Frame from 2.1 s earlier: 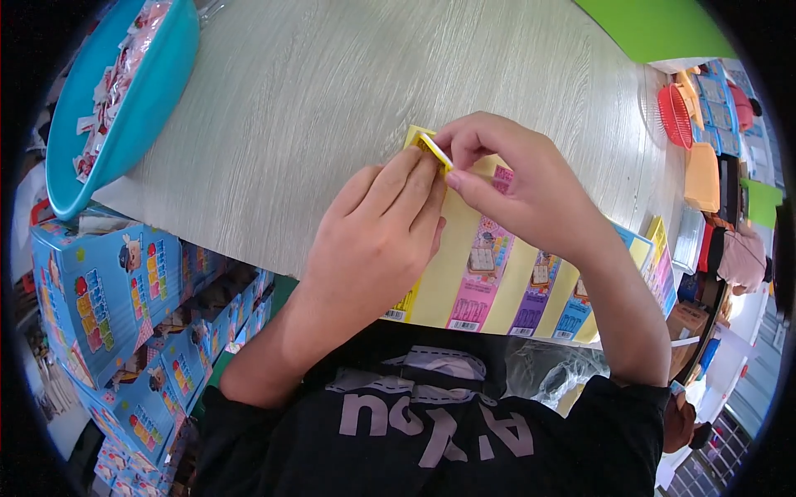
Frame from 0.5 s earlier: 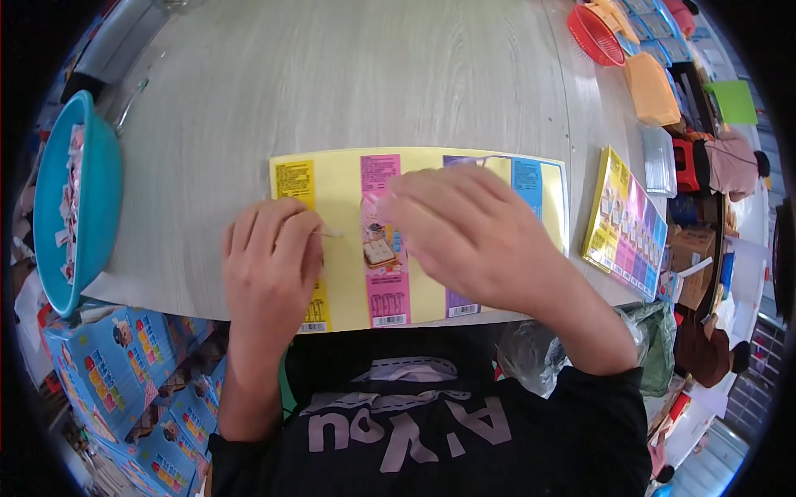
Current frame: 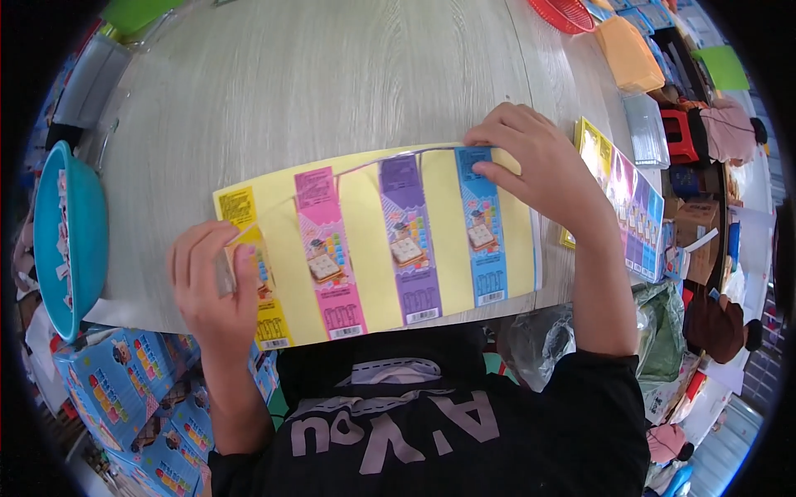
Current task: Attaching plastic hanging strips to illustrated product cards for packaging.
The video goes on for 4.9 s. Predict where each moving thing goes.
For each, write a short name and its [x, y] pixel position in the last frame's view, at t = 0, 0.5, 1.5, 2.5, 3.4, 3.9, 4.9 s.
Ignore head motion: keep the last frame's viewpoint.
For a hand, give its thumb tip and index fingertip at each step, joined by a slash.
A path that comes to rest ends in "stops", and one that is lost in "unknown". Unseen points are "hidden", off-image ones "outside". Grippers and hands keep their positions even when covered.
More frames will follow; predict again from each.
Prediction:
sheet of colourful illustrated labels with peelable edge strips: [377, 242] [367, 234] [354, 228] stops
left hand: [240, 249]/[233, 235] [211, 233]/[206, 221] [451, 262]/[467, 211] [452, 261]/[467, 204] [455, 257]/[467, 207] [455, 257]/[474, 207] [458, 254]/[474, 198]
right hand: [483, 166]/[481, 139] [474, 174]/[459, 152] [467, 180]/[454, 161] [466, 160]/[462, 154] [488, 171]/[482, 154] [494, 172]/[497, 160] [504, 189]/[505, 180]

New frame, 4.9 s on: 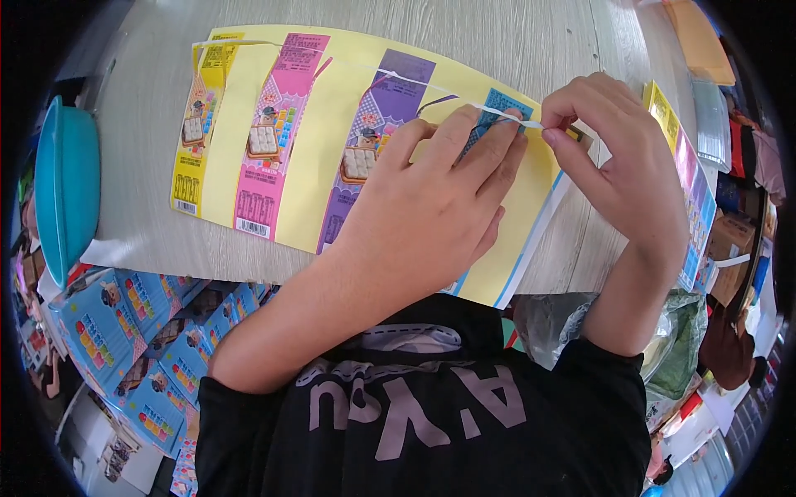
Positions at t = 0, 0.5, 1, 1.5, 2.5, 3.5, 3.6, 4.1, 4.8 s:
sheet of colourful illustrated labels with peelable edge strips: [354, 155] [362, 143] [363, 140] [370, 73] [426, 53] [428, 56] [430, 58] [416, 64] [425, 66]
left hand: [485, 208]/[514, 141] [482, 207]/[499, 143] [468, 191]/[482, 132] [465, 116]/[468, 100] [510, 118]/[530, 84] [433, 170]/[454, 164] [400, 180]/[425, 174] [284, 250]/[300, 238] [171, 245]/[176, 237]
right hand: [555, 135]/[559, 123] [533, 146]/[527, 125] [514, 141]/[520, 125] [526, 91]/[534, 81] [579, 108]/[576, 83] [561, 134]/[568, 108] [561, 132]/[567, 108] [562, 132]/[567, 110] [568, 127]/[573, 109]

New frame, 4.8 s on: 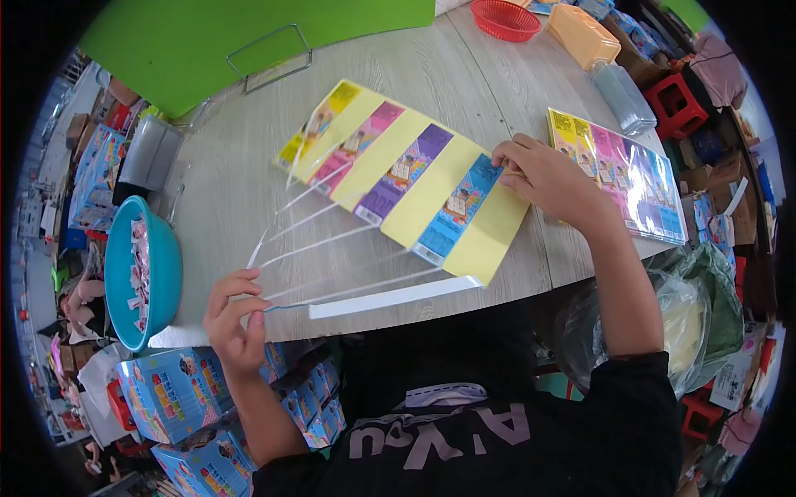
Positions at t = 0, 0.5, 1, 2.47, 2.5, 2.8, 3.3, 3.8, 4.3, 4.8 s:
sheet of colourful illustrated labels with peelable edge strips: [400, 178] [400, 170] [407, 161] [413, 172] stops
left hand: [259, 311]/[264, 306] [251, 306]/[262, 300] [215, 281]/[223, 264] [223, 123]/[226, 128] [218, 126]/[221, 132] [213, 137]/[218, 148] [333, 148]/[311, 161] [316, 159]/[306, 159] [246, 215]/[246, 224] [234, 247]/[232, 253]
right hand: [506, 178]/[506, 165] [507, 178]/[506, 165] [507, 180]/[507, 166] [377, 137]/[378, 110] [377, 137]/[376, 110] [382, 132]/[379, 106] stops

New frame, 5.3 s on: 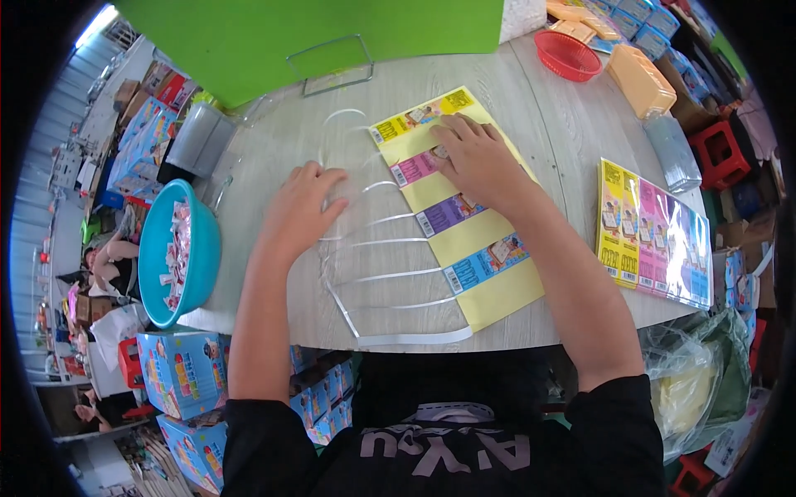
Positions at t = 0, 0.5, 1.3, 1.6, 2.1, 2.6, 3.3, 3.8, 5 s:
sheet of colourful illustrated labels with peelable edge strips: [463, 205] [461, 206] [464, 204] [469, 208] [472, 202] [483, 202] [489, 200] stops
left hand: [341, 198]/[337, 181] [291, 215]/[287, 213] [262, 220]/[245, 202] [454, 308]/[442, 246] [447, 347]/[432, 281] [393, 336]/[394, 292] [438, 357]/[450, 337] [441, 357]/[452, 339] [446, 359]/[456, 339]
right hand: [439, 156]/[438, 129] [434, 157]/[436, 130] [440, 158]/[439, 133] [458, 205]/[455, 173] [468, 261]/[465, 213] [482, 256]/[475, 211] [474, 337]/[486, 305] [482, 338]/[487, 308] [492, 330]/[492, 306]

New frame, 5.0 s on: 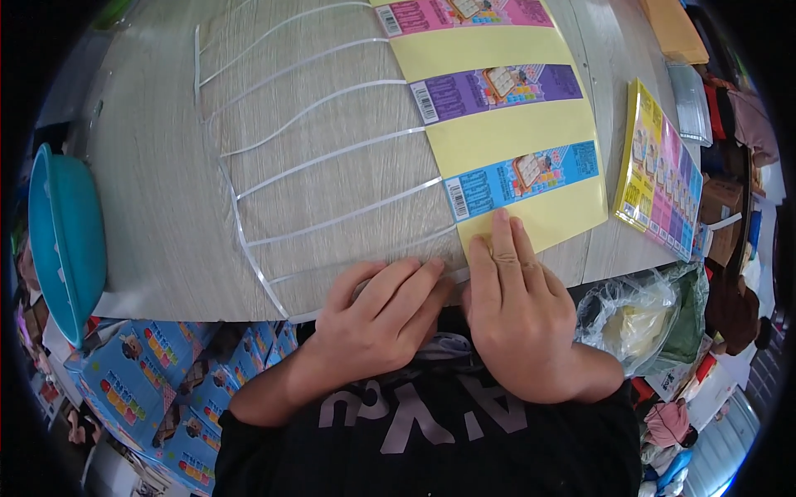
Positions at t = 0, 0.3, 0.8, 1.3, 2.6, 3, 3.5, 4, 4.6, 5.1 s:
sheet of colourful illustrated labels with peelable edge strips: [491, 93] [486, 91] [485, 95] [481, 94] [483, 88] [483, 94] [476, 107] [476, 110] [478, 118] [477, 119]
left hand: [422, 303]/[435, 279] [421, 302]/[435, 282] [427, 305]/[432, 284] [417, 305]/[432, 283] [390, 311]/[405, 276] [390, 315]/[403, 286] [363, 319]/[375, 304] [360, 320]/[369, 305] [373, 314]/[378, 304] [378, 308]/[385, 298]
right hand: [486, 268]/[489, 238] [486, 272]/[491, 238] [481, 278]/[487, 246] [482, 270]/[485, 246] [442, 265]/[447, 238] [447, 266]/[441, 243] [437, 298]/[416, 286] [428, 293]/[424, 277] [441, 268]/[439, 262] [448, 258]/[452, 253]

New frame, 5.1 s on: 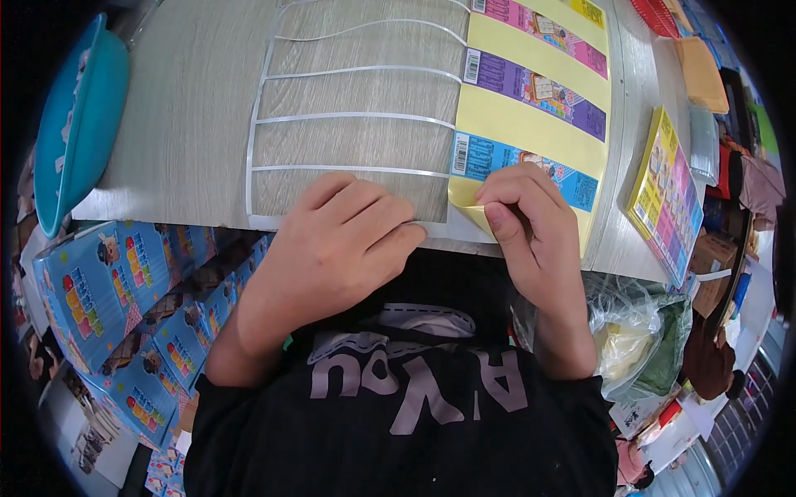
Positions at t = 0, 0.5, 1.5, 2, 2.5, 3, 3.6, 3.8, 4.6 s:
sheet of colourful illustrated labels with peelable edge strips: [535, 89] [530, 89] hidden [518, 51] [589, 62] [492, 79] [414, 111] [414, 119] [408, 116]
right hand: [482, 208]/[487, 204] [451, 259]/[457, 222] unknown

